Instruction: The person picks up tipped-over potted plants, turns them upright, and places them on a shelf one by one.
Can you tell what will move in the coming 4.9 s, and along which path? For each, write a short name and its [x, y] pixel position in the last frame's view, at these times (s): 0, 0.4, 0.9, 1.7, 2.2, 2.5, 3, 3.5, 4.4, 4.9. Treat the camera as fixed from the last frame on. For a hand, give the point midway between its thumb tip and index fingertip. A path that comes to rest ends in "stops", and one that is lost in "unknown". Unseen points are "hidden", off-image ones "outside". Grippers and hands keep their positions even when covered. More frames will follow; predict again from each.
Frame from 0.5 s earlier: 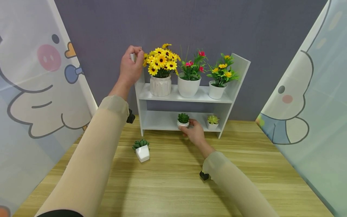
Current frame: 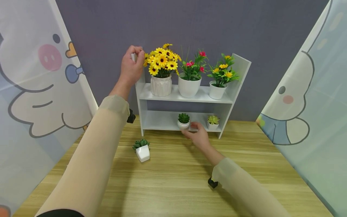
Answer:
right hand: [187, 128] [184, 139] [176, 153] [155, 160] [144, 159] [142, 157] [143, 156] [144, 153] [146, 154] [152, 156]

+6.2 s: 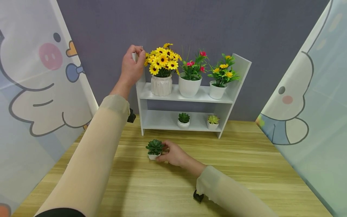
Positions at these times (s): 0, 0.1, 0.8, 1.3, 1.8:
green succulent in angular white pot: [155, 150] [155, 150] [155, 132] [157, 122] [158, 120]
right hand: [156, 156] [155, 155] [155, 135] [159, 124] [159, 123]

